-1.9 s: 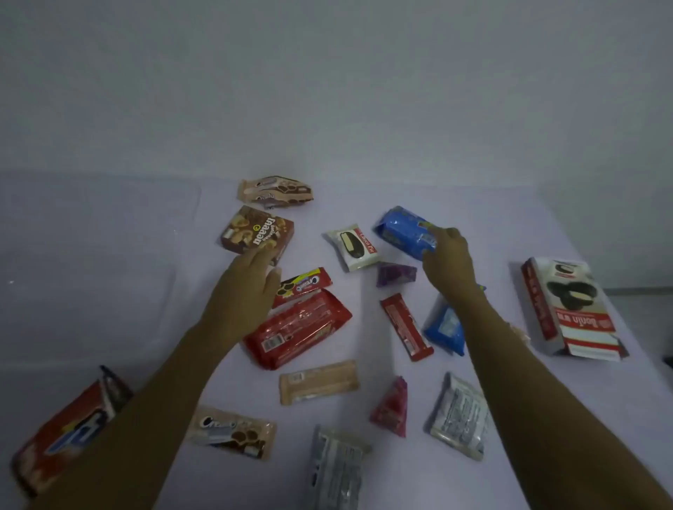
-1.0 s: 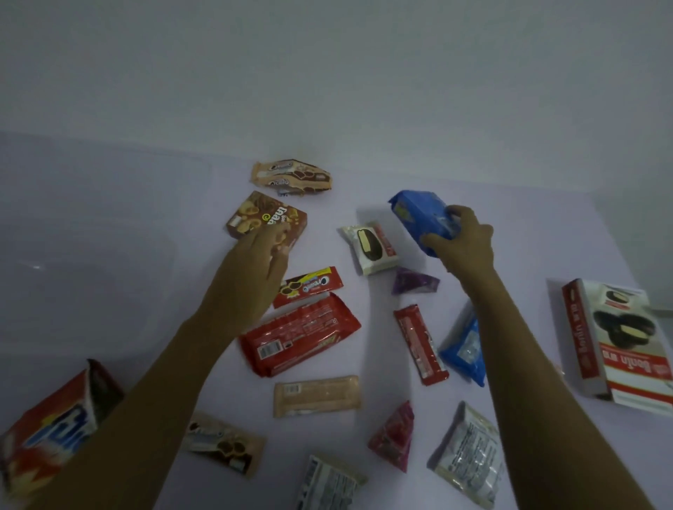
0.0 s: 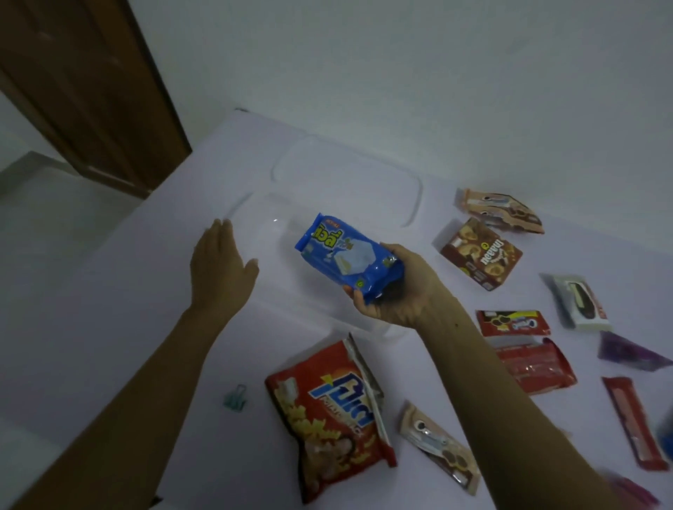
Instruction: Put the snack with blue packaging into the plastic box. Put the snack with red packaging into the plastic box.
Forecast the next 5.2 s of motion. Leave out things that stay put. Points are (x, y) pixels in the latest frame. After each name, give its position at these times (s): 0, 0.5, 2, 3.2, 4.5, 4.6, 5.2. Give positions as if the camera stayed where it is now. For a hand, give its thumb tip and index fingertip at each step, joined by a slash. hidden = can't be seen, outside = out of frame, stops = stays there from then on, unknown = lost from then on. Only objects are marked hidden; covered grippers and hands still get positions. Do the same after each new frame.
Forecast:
blue Tivoli wafer pack: (350, 258) (316, 254) (299, 245) stops
red Tivoli wafer pack: (534, 367) (534, 367) (529, 371) (364, 237) (305, 221) stops
right hand: (372, 251)/(346, 260) (327, 261)/(339, 268) (463, 361)/(487, 330) (383, 238)/(387, 238) (299, 268)/(284, 266) (292, 266)/(279, 257) (310, 267)/(294, 258)

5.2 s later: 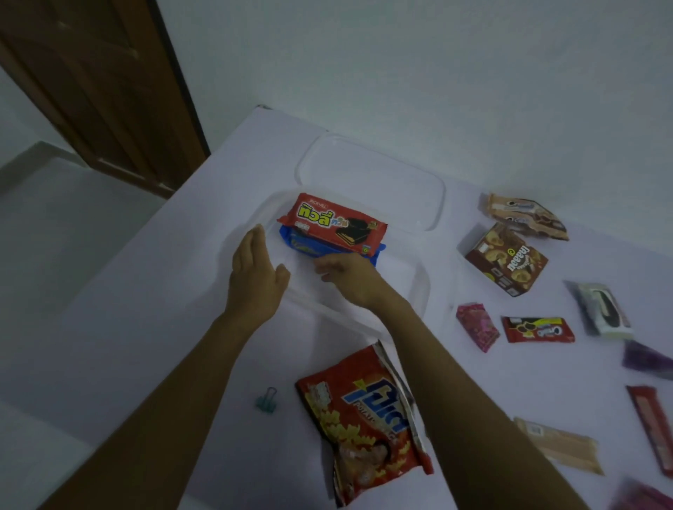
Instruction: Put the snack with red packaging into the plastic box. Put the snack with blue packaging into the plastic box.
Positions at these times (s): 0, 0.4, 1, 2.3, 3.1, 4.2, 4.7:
blue Cream-O cookie pack: outside outside outside (490, 292) (326, 279) (313, 270) (316, 274)
left hand: (280, 264)/(254, 226) (385, 272)/(365, 231) (467, 323)/(464, 275) (356, 252)/(361, 228) (254, 247)/(247, 225) (253, 250)/(248, 228) (442, 271)/(449, 247)
right hand: (340, 271)/(323, 261) (554, 308)/(534, 289) outside (558, 308)/(492, 290) (346, 279)/(355, 290) (378, 286)/(375, 286) (626, 375)/(616, 358)

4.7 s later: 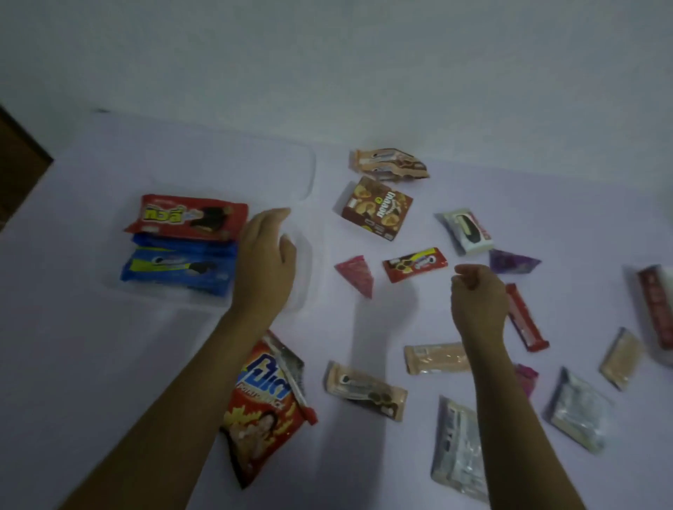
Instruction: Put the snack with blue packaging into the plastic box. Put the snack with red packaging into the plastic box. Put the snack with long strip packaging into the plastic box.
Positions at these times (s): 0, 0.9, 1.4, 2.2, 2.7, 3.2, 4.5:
small red Cream-O packet: (414, 264) (428, 260) (426, 275) (185, 272) (186, 300) (181, 297) (181, 297)
small red Cream-O packet: (525, 318) (509, 301) (524, 295) (264, 248) (213, 269) (177, 292) (185, 292)
left hand: (280, 235)/(284, 210) (429, 275)/(414, 251) (445, 273)/(428, 269) (158, 282)/(158, 266) (145, 292)/(163, 290) (105, 250)/(118, 253) (355, 253)/(365, 233)
right hand: (463, 280)/(457, 268) (527, 315)/(526, 295) (526, 286)/(528, 279) (278, 259)/(275, 257) (233, 273)/(233, 277) (209, 286)/(211, 287) (458, 277)/(450, 267)

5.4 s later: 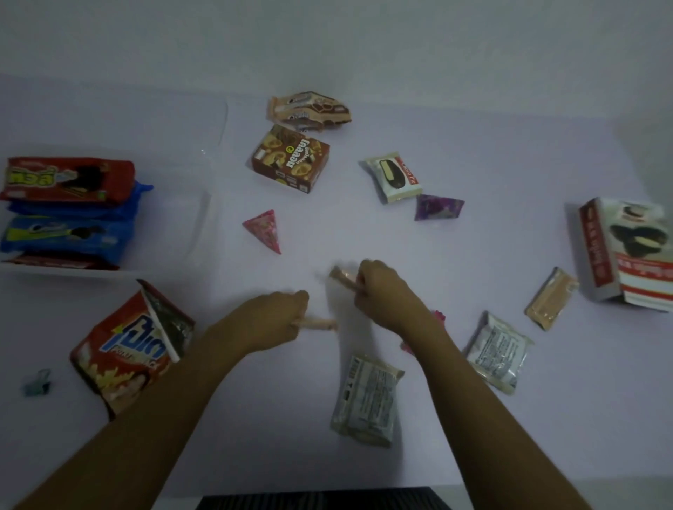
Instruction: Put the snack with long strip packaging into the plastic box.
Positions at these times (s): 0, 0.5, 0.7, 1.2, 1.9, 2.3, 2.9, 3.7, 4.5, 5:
long tan Cream-O packet: (307, 323) (378, 285) (384, 285) (355, 273) (28, 212) (46, 230) (74, 256) (44, 257) stops
long tan Cream-O packet: (349, 281) (558, 272) (562, 280) (506, 244) (213, 231) (131, 213) (119, 219) (62, 253) (52, 241) (31, 231)
long tan Cream-O packet: (551, 298) (527, 278) (515, 269) (484, 244) (168, 212) (97, 208) (98, 228) (58, 255) (68, 252) (68, 252)
left hand: (297, 323)/(296, 317) (386, 293)/(391, 287) (393, 291)/(400, 286) (376, 273)/(370, 272) (9, 224)/(11, 193) (7, 231)/(25, 223) (29, 253)/(45, 253) outside stops
right hand: (363, 288)/(358, 283) (548, 289)/(578, 288) (541, 287)/(584, 296) (494, 258)/(495, 265) (175, 238)/(178, 226) (112, 227)/(95, 219) (105, 236)/(98, 237) (47, 255)/(60, 254) (40, 252)/(48, 244) (14, 221)/(42, 224)

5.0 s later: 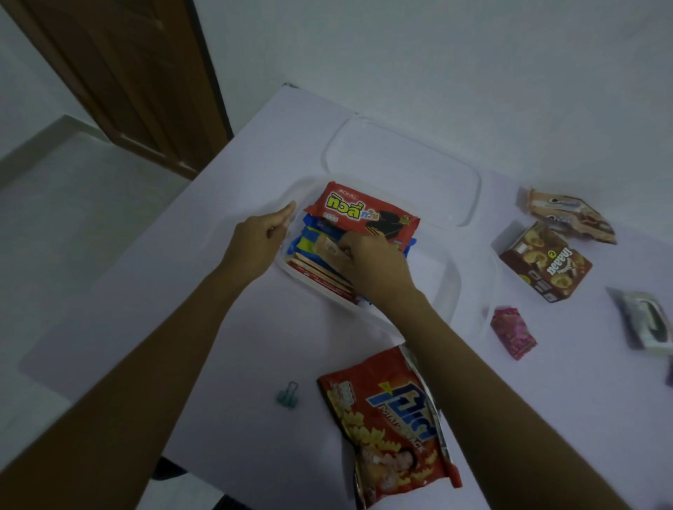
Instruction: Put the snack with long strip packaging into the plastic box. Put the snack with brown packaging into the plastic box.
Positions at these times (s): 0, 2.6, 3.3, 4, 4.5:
long tan Cream-O packet: (334, 256) (326, 267) hidden hidden hidden
brown Collon snack box: (546, 262) (448, 219) (325, 254) (329, 249) (329, 249)
left hand: (286, 221)/(289, 200) (280, 222)/(288, 202) (287, 217)/(293, 202) (284, 216)/(289, 203) (459, 235)/(474, 221)
right hand: (333, 246)/(341, 251) (437, 267)/(494, 193) (326, 273)/(329, 218) (382, 260)/(378, 232) (627, 397)/(632, 367)

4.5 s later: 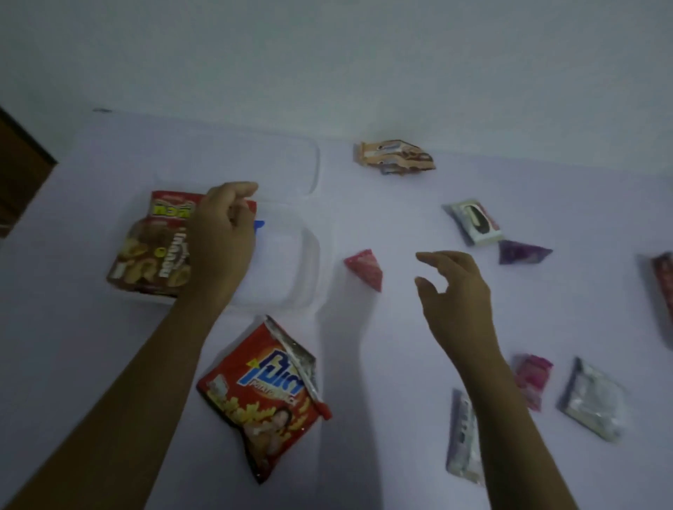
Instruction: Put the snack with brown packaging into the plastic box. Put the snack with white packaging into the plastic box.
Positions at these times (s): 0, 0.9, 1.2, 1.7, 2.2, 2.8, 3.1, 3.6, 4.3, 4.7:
white Choco Pie packet: (476, 222) (476, 222) (482, 223) (466, 227) (452, 250) (365, 241) (289, 245) (261, 260) (287, 278) (286, 292)
white Choco Pie packet: (466, 437) (579, 380) (622, 368) (621, 371) (661, 348) (540, 325) (436, 307) (317, 186) (280, 214) (279, 244)
white Choco Pie packet: (596, 400) (596, 400) (593, 394) (587, 385) (604, 321) (496, 284) (417, 266) (302, 198) (279, 230) (279, 262)
left hand: (245, 204)/(260, 187) (462, 262)/(474, 241) (488, 257)/(504, 211) (492, 247)/(491, 228) (475, 258)/(462, 244) (357, 213)/(374, 225) (273, 199)/(296, 225) (244, 207)/(251, 246) (263, 280)/(273, 264) (263, 295)/(250, 261)
right hand: (426, 286)/(425, 261) (540, 385)/(564, 345) (598, 377)/(613, 359) (581, 371)/(611, 356) (623, 306)/(571, 294) (507, 278)/(468, 256) (425, 278)/(393, 245) (305, 218)/(295, 194) (289, 241)/(277, 217) (291, 271)/(280, 255)

